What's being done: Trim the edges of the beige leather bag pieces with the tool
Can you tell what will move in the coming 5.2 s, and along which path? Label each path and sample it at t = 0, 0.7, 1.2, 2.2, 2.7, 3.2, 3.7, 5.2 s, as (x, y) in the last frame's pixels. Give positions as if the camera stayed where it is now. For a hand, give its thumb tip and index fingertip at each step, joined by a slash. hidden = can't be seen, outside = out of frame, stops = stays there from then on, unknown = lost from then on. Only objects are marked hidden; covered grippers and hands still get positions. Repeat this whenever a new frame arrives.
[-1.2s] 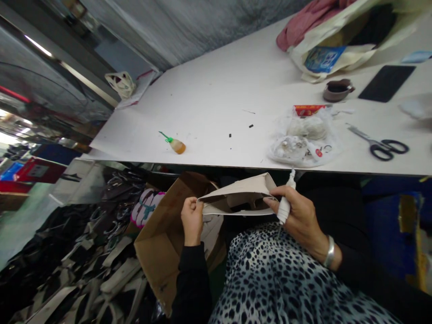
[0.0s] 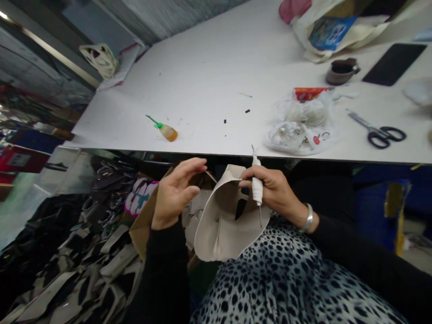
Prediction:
beige leather bag piece: (228, 221) (219, 196) (262, 203) (263, 204) (268, 203) (270, 204) (259, 200) (260, 197)
white-handled metal-tipped tool: (257, 184) (296, 164) (338, 146) (330, 144) (325, 147) (325, 148) (344, 142) (319, 144)
left hand: (202, 189)/(204, 166) (228, 145)/(225, 146) (281, 164)/(278, 166) (284, 165)/(279, 168) (289, 170)/(285, 171) (289, 170)/(286, 174) (277, 159)/(271, 162) (274, 156)/(267, 160)
right hand: (240, 183)/(243, 183) (280, 153)/(273, 145) (314, 138)/(312, 139) (310, 137)/(308, 138) (303, 148)/(299, 159) (300, 150)/(297, 161) (320, 134)/(314, 137) (294, 145)/(290, 153)

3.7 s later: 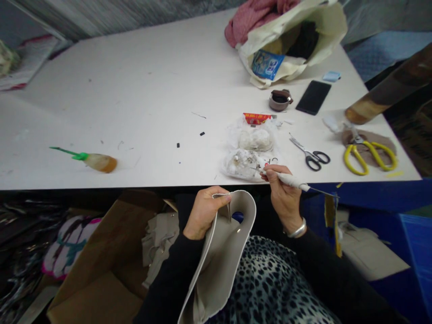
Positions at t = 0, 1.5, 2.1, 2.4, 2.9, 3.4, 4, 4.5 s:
beige leather bag piece: (218, 254) (217, 257) (218, 258) (219, 259) (222, 259) (222, 261) (223, 277) (227, 299)
white-handled metal-tipped tool: (290, 181) (269, 185) (264, 185) (261, 180) (256, 174) (279, 184) (248, 214) (253, 229)
left hand: (234, 197)/(230, 198) (229, 197)/(225, 197) (230, 196)/(227, 196) (232, 195)/(227, 196) (232, 198)/(227, 196) (230, 198)/(225, 200) (233, 207)/(229, 207) (242, 219)/(236, 222)
right hand: (269, 172)/(265, 172) (246, 187)/(245, 193) (243, 188)/(241, 193) (242, 182)/(240, 189) (238, 178)/(237, 185) (252, 180)/(247, 181) (228, 219)/(235, 204) (228, 232)/(240, 220)

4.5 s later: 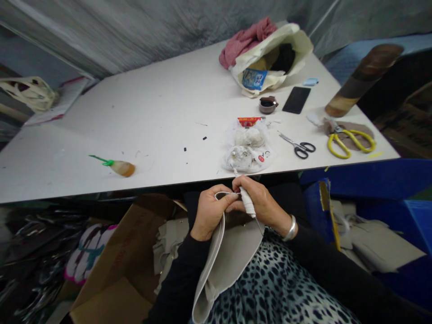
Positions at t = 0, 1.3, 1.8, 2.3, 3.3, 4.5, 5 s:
beige leather bag piece: (166, 266) (166, 266) (166, 266) (166, 266) (170, 260) (90, 279) (105, 293)
white-handled metal-tipped tool: (246, 201) hidden hidden (193, 185) (179, 182) (179, 184) (192, 198)
left hand: (238, 195)/(234, 199) (231, 204)/(235, 208) (238, 205)/(238, 209) (209, 201)/(211, 204) (179, 245)/(184, 244) (80, 285)/(85, 291) unknown

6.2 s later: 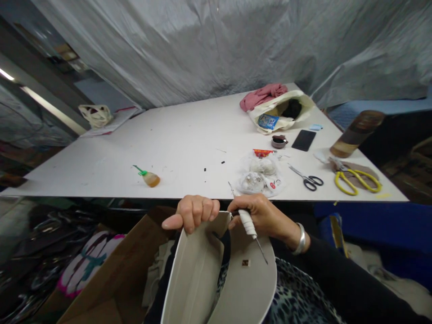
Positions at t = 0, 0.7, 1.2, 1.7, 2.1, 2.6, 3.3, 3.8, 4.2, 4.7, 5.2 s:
beige leather bag piece: (219, 270) (235, 241) (216, 236) (216, 245) (222, 227) (228, 217) (239, 215) (239, 220) (242, 224) (245, 224) (247, 226)
white-handled metal-tipped tool: (246, 221) (242, 228) (232, 232) (240, 216) (245, 210) (282, 190) (273, 192) (276, 188) (275, 190) (278, 189) (275, 189)
left hand: (158, 228)/(190, 228) (203, 209)/(226, 207) (216, 220)/(224, 216) (233, 220)/(235, 208) (231, 208)/(233, 207) (234, 197)/(232, 201) (246, 195)/(242, 199) (248, 199)/(245, 202) (250, 201)/(248, 204) (255, 206)/(253, 209) (259, 209)/(257, 212)
right hand: (227, 224)/(230, 219) (229, 221)/(229, 221) (220, 224)/(221, 226) (229, 211)/(228, 211) (234, 203)/(230, 204) (267, 183)/(265, 183) (261, 186)/(260, 185) (260, 184)/(261, 186) (262, 185)/(263, 186) (263, 189)/(261, 197) (261, 191)/(262, 202)

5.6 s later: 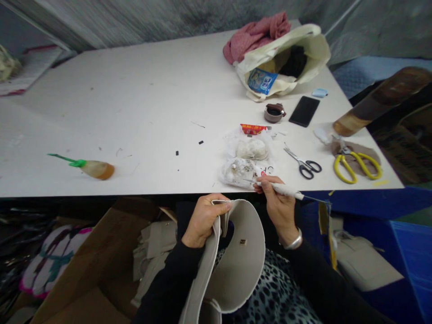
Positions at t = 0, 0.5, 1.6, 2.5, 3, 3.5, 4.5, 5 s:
beige leather bag piece: (227, 261) (223, 257) (227, 266) (230, 272) (232, 284) (229, 296) (218, 292) (214, 293)
white-handled metal-tipped tool: (283, 190) (265, 191) (267, 188) (261, 244) (308, 229) (310, 237) (303, 232) (303, 232)
left hand: (235, 204)/(229, 207) (227, 200)/(220, 201) (234, 207)/(231, 208) (233, 206)/(228, 207) (234, 214)/(227, 213) (234, 221)/(225, 218) (220, 219)/(218, 216) (217, 218)/(217, 218)
right hand: (263, 183)/(258, 184) (250, 183)/(248, 183) (247, 192)/(244, 201) (242, 225)/(234, 223) (274, 211)/(268, 205) (275, 217)/(268, 212) (271, 215)/(264, 210) (271, 215)/(263, 210)

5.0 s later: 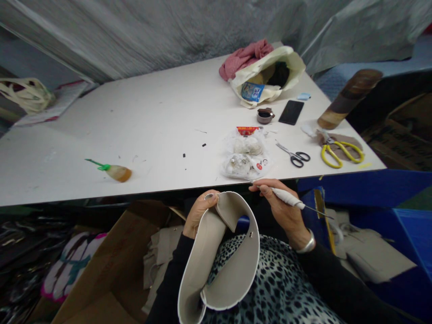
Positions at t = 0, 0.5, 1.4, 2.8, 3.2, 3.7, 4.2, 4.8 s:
beige leather bag piece: (219, 254) (217, 254) (159, 230) (187, 241) (190, 264) (191, 258) (190, 258) (176, 283)
white-handled metal-tipped tool: (286, 197) (286, 197) (246, 223) (236, 220) (234, 222) (234, 222) (235, 223) (229, 226)
left hand: (219, 195)/(219, 199) (218, 195)/(218, 199) (97, 223)/(92, 227) (127, 251)/(132, 253) (129, 247)/(134, 252) (132, 244)/(138, 250) (131, 244)/(136, 251) (116, 240)/(134, 224)
right hand: (261, 187)/(255, 185) (260, 188)/(255, 185) (221, 229)/(231, 220) (213, 221)/(224, 217) (210, 221)/(221, 218) (210, 221)/(221, 218) (210, 220)/(221, 218) (198, 230)/(213, 224)

